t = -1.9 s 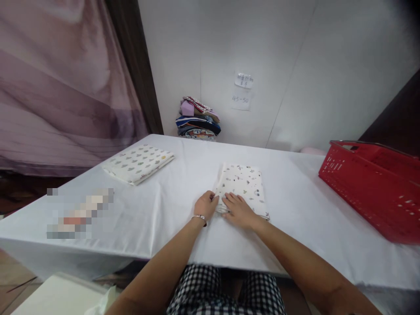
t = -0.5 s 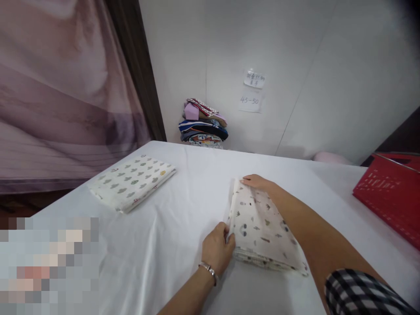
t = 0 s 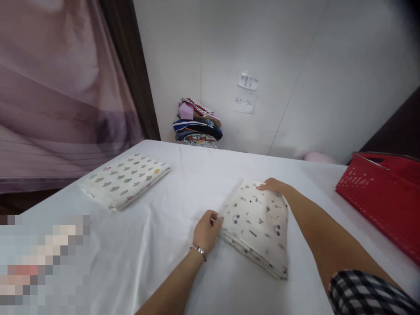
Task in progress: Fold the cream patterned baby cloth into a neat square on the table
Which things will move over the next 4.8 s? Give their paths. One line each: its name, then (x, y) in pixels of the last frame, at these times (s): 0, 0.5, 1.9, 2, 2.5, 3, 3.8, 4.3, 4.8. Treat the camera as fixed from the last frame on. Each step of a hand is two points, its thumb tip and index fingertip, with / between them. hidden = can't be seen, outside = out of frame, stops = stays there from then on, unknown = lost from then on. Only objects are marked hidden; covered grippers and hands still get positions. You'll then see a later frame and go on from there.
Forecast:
cream patterned baby cloth: (257, 223) (283, 214) (243, 206) (245, 207) (249, 210) stops
left hand: (220, 219)/(217, 218) (263, 242)/(259, 221) (225, 186)/(216, 180) (223, 189)/(215, 185) (235, 240)/(239, 231) (223, 235)/(220, 219) (214, 239)/(228, 221) (212, 241)/(229, 223) (212, 245)/(229, 224)
right hand: (258, 189)/(263, 185) (311, 216)/(311, 223) (273, 225)/(271, 214) (275, 222)/(273, 214) (288, 248)/(280, 234) (283, 247)/(276, 235) (285, 249)/(275, 240) (261, 185)/(262, 186) (260, 183)/(261, 184)

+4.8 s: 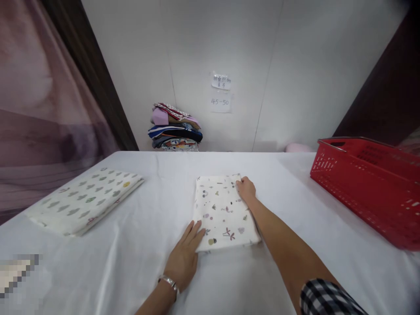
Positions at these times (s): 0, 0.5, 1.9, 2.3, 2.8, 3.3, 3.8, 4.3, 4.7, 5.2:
cream patterned baby cloth: (224, 210) (224, 210) (221, 209) (228, 214) (233, 214) (233, 214) (240, 222) (239, 222) (243, 230) (234, 220)
left hand: (190, 255)/(207, 229) (212, 196)/(210, 186) (205, 208)/(197, 197) (215, 232)/(202, 221) (217, 201)/(211, 190) (215, 200)/(210, 191) (205, 250)/(210, 230) (192, 236)/(209, 228) (190, 239)/(203, 220) (206, 188)/(200, 184)
right hand: (238, 181)/(240, 182) (227, 183)/(230, 172) (242, 222)/(244, 209) (262, 225)/(256, 212) (211, 290)/(214, 243) (214, 286)/(215, 246) (284, 277)/(265, 260) (275, 267)/(260, 252) (306, 259)/(287, 241) (262, 195)/(263, 189)

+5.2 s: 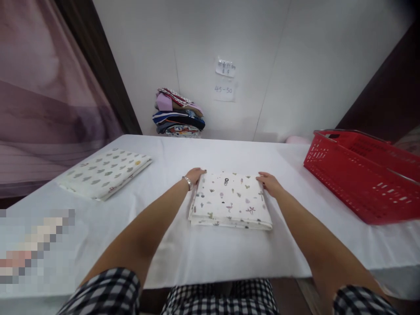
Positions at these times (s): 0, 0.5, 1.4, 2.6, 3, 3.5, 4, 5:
cream patterned baby cloth: (230, 198) (227, 188) stops
left hand: (208, 169)/(202, 167) (209, 170)/(199, 164) (198, 201)/(203, 201) (198, 204)/(202, 203) (199, 200)/(200, 202) (196, 203)/(198, 204) (202, 204)/(204, 202) (192, 206)/(191, 195)
right hand: (257, 177)/(258, 173) (250, 173)/(253, 168) (245, 203)/(243, 207) (245, 204)/(240, 203) (243, 205)/(238, 201) (244, 206)/(239, 206) (241, 206)/(238, 203) (222, 208)/(220, 203)

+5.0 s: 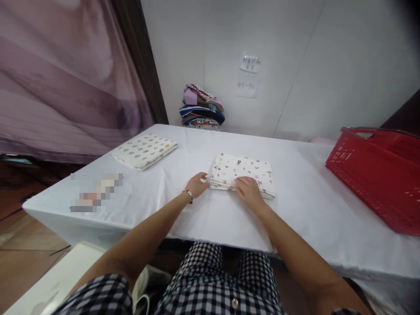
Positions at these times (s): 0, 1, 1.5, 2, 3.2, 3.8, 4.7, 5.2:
left hand: (208, 184)/(207, 175) (211, 186)/(210, 184) (210, 186)/(210, 184) (213, 179)/(211, 178) (215, 181)/(212, 188) (215, 177)/(213, 182) (213, 175)/(210, 181) (213, 177)/(209, 183)
right hand: (234, 188)/(233, 183) (214, 184)/(215, 183) (216, 181)/(217, 183) (218, 180)/(218, 183) (220, 179)/(221, 182) (218, 182)/(217, 183) (257, 193)/(251, 186) (267, 197)/(261, 190)

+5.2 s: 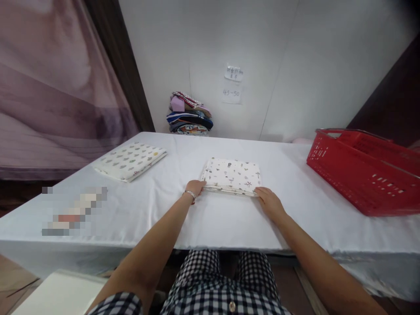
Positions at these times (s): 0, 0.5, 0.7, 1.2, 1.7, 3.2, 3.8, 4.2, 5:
cream patterned baby cloth: (231, 177) (232, 177) (235, 180) (234, 180) (234, 180) (237, 179) (241, 177) stops
right hand: (259, 197)/(253, 191) (259, 189)/(262, 181) (265, 192)/(267, 182) (248, 188)/(248, 184) (242, 175)/(245, 168) (266, 180)/(267, 172) (227, 196)/(224, 193) (226, 195)/(223, 194) (225, 200)/(224, 199)

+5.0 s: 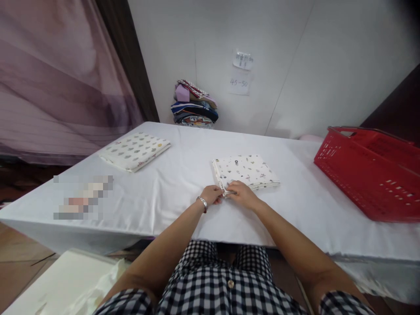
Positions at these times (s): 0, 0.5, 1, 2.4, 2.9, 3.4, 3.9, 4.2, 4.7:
left hand: (224, 190)/(222, 194) (223, 193)/(222, 194) (225, 190)/(223, 193) (219, 162)/(213, 161) unknown
right hand: (227, 196)/(226, 195) (229, 190)/(228, 192) (226, 194)/(227, 192) (227, 196)/(224, 195) (226, 195)/(225, 195) (226, 188)/(226, 188) (223, 181)/(223, 183) stops

